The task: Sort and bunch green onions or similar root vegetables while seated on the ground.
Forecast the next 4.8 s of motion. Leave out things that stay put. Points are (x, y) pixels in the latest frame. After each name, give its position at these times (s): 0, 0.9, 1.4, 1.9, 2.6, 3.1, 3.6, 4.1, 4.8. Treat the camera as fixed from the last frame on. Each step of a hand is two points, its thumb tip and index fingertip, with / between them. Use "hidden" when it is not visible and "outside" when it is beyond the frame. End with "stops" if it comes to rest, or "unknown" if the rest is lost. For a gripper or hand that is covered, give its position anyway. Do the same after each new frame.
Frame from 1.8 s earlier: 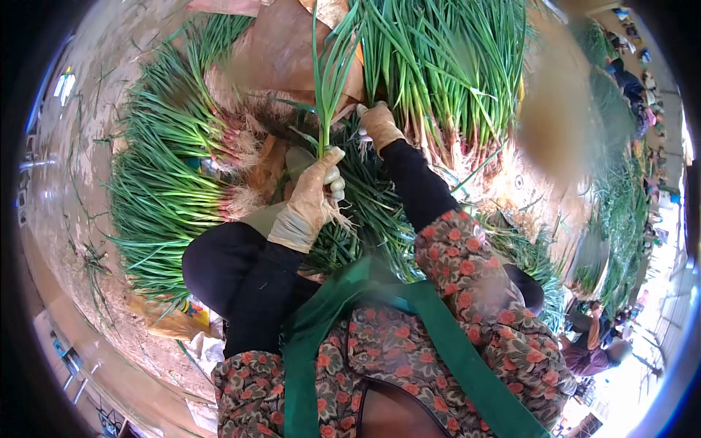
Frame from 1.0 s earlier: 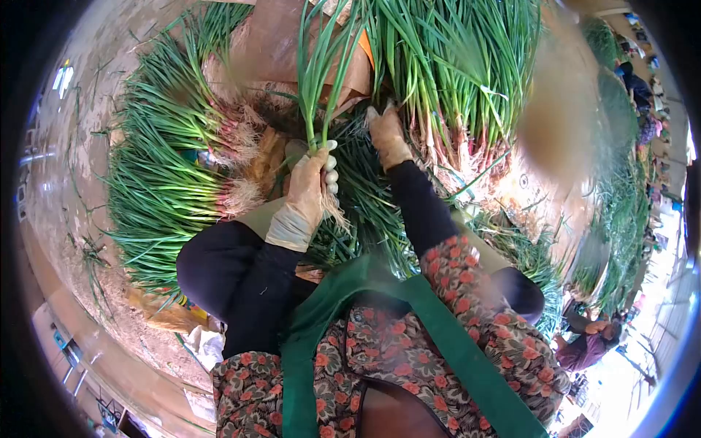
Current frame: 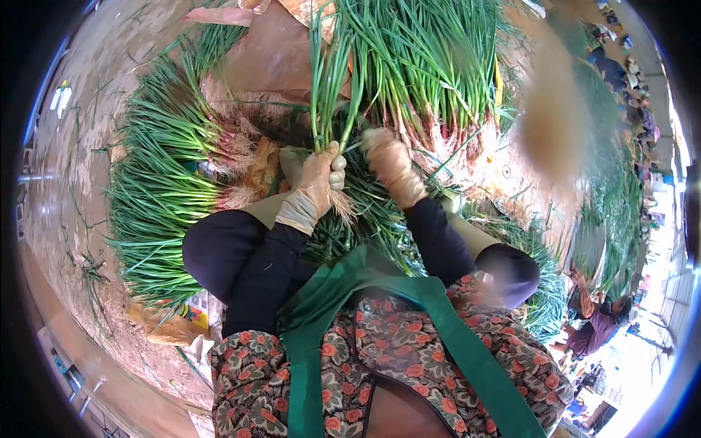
bunch of green onions: (329, 109) (349, 117) (347, 120) (353, 120) (348, 112) (333, 110) (321, 113) (327, 117) (306, 114)
left hand: (332, 144)/(342, 149) (353, 157)/(365, 156) (349, 154)/(358, 164) (356, 161)/(361, 166) (337, 143)/(348, 165) (346, 146)/(352, 144) (334, 136)/(338, 138) (335, 144)/(338, 146) (324, 138)/(319, 136)
right hand: (370, 147)/(370, 139) (392, 217)/(394, 214) (357, 152)/(356, 148) (356, 129)/(361, 139) (354, 153)/(352, 148) (382, 137)/(393, 134) (374, 135)/(388, 135) (371, 140)/(369, 142) (335, 121)/(346, 118)

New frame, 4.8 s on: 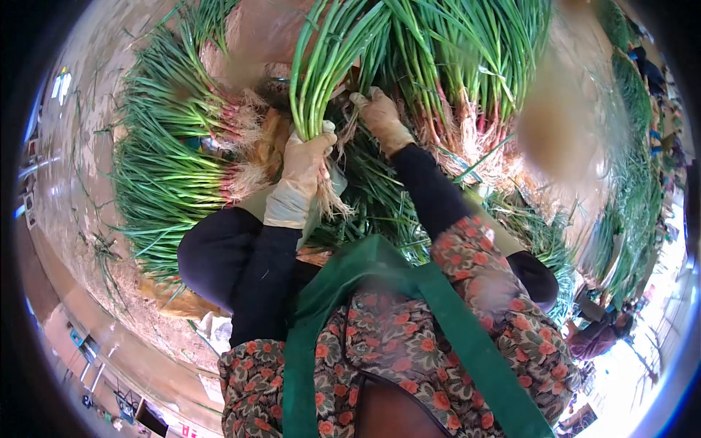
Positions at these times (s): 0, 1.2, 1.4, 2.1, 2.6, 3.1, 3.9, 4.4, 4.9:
bunch of green onions: (312, 99) (316, 98) (314, 89) (310, 90) (347, 103) (341, 103) (320, 96) (331, 98) (333, 95)
left hand: (335, 131)/(328, 126) (342, 128)/(335, 126) (338, 124)/(335, 121) (333, 122)/(333, 123) (368, 153)/(368, 152) (357, 150)/(360, 147) (347, 138)/(348, 139) (364, 148)/(363, 149) (367, 145)/(370, 129)
right hand: (351, 100)/(366, 95) (370, 134)/(377, 124) (345, 110)/(354, 101) (368, 119)/(379, 117) (369, 121)/(377, 116) (368, 101)/(359, 121) (357, 148)/(360, 143) (372, 117)/(369, 120) (361, 153)/(365, 149)

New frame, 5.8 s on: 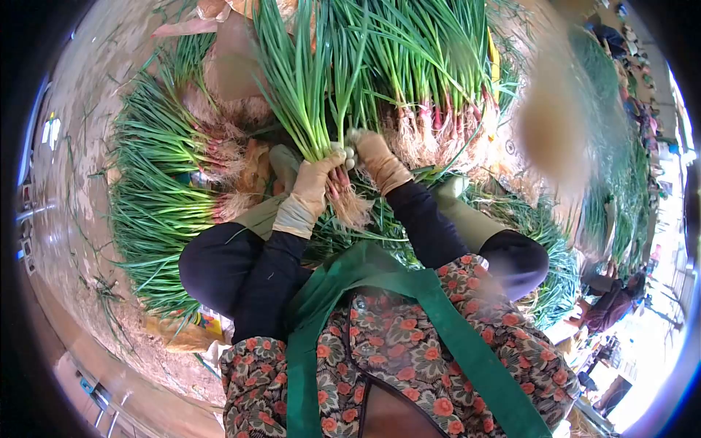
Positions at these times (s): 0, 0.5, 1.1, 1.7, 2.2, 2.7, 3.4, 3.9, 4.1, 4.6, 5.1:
bunch of green onions: (307, 114) (296, 114) (310, 121) (293, 119) (300, 117) (307, 116) (305, 121) (306, 120) (307, 123) (315, 126) (311, 129)
left hand: (340, 154)/(344, 154) (324, 147)/(328, 132) (337, 156)/(342, 163) (316, 143)/(318, 145) (325, 151)/(326, 155) (322, 153)/(320, 155) (332, 154)/(336, 154) (329, 152)/(334, 142) (324, 149)/(334, 141) (341, 172)/(341, 176) (334, 156)/(338, 163)
right hand: (346, 143)/(345, 150) (340, 184)/(338, 178) (351, 165)/(344, 149) (344, 182)/(349, 185) (320, 137)/(326, 133) (349, 135)/(354, 132) (381, 190)/(384, 189) (344, 190)/(344, 188) (357, 201)/(356, 188) (353, 179)/(346, 177) (382, 140)/(378, 143)

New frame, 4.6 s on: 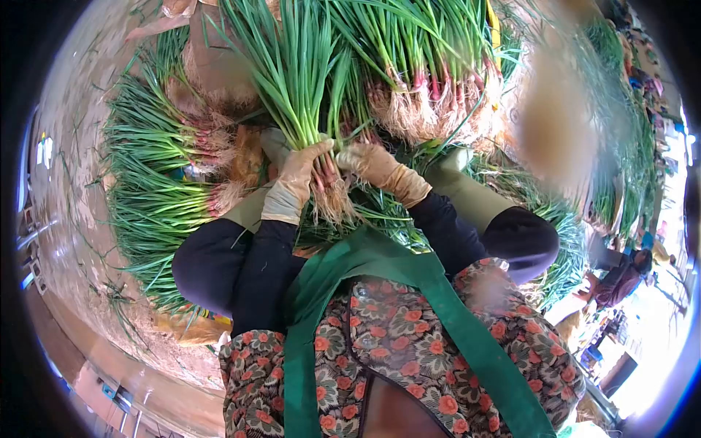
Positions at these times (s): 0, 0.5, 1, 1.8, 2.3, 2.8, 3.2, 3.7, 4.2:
bunch of green onions: (298, 107) (293, 112) (301, 115) (315, 103) (335, 147) (337, 151) (297, 97) (322, 102) (326, 109)
thin green onion sprig: hidden hidden (376, 90) (600, 109) (536, 133) stops
left hand: (331, 154)/(332, 159) (320, 139)/(326, 145) (328, 140)/(330, 141) (337, 136)/(345, 143) (353, 193)/(355, 195) (360, 188)/(368, 190) (329, 129)/(363, 97) (347, 126)/(359, 136) (357, 149)/(370, 146)
right hand: (345, 160)/(337, 158) (373, 116)/(370, 119) (366, 124)/(367, 120) (590, 148)/(582, 141) (343, 152)/(329, 175) (362, 157)/(363, 164) (408, 100)/(411, 92) (372, 171)/(366, 160) (362, 136)/(366, 132)

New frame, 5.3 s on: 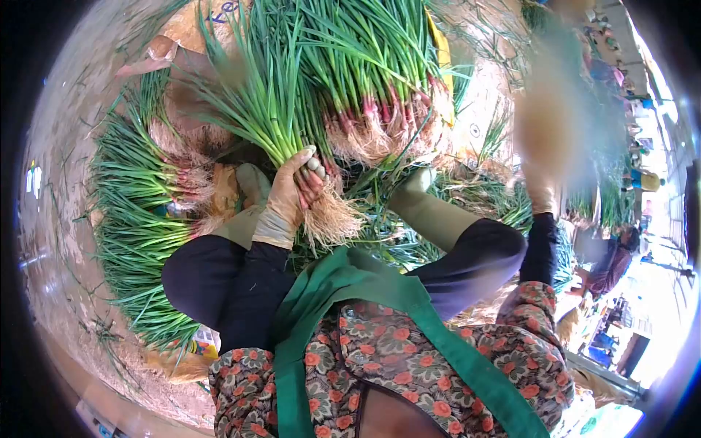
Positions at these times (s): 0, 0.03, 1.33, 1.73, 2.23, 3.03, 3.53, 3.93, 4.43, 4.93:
bunch of green onions: (276, 134) (277, 132) (262, 136) (277, 134) (284, 141) (279, 135) (277, 137) (286, 137) (276, 138) (273, 132)
left hand: (304, 151)/(313, 149) (305, 151)/(314, 147) (284, 149)/(300, 160) (303, 156)/(315, 158) (310, 160)/(321, 169) (299, 155)/(312, 152) (295, 153)/(308, 149) (306, 154)/(319, 159) (290, 159)/(299, 159) (271, 155)/(294, 143)
right hand: (521, 159)/(521, 152) (516, 154)/(515, 147) (376, 195)/(374, 188) (340, 133)/(354, 131) (315, 142)/(315, 149) (333, 117)/(339, 117) (350, 115)/(353, 111) (333, 178)/(318, 161) (330, 126)/(321, 136) (318, 183)/(318, 180)

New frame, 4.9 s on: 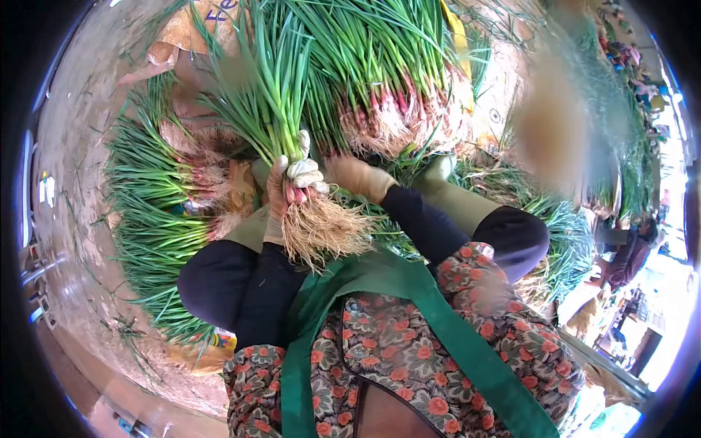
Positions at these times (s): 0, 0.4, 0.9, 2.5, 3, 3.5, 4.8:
bunch of green onions: (280, 134) (296, 131) (302, 136) (292, 136) (307, 139) (305, 137) (299, 135)
left hand: (280, 158)/(304, 144) (318, 154)/(331, 157) (323, 157)/(336, 160) (299, 157)/(328, 147) (328, 161)/(342, 162) (319, 161)/(333, 157) (312, 155)/(335, 151)
right hand: (334, 177)/(334, 174) (354, 135)/(366, 133) (328, 131)/(331, 136) (360, 171)/(369, 167) (355, 176)/(355, 169) (360, 165)/(357, 158) (361, 93)/(369, 95)

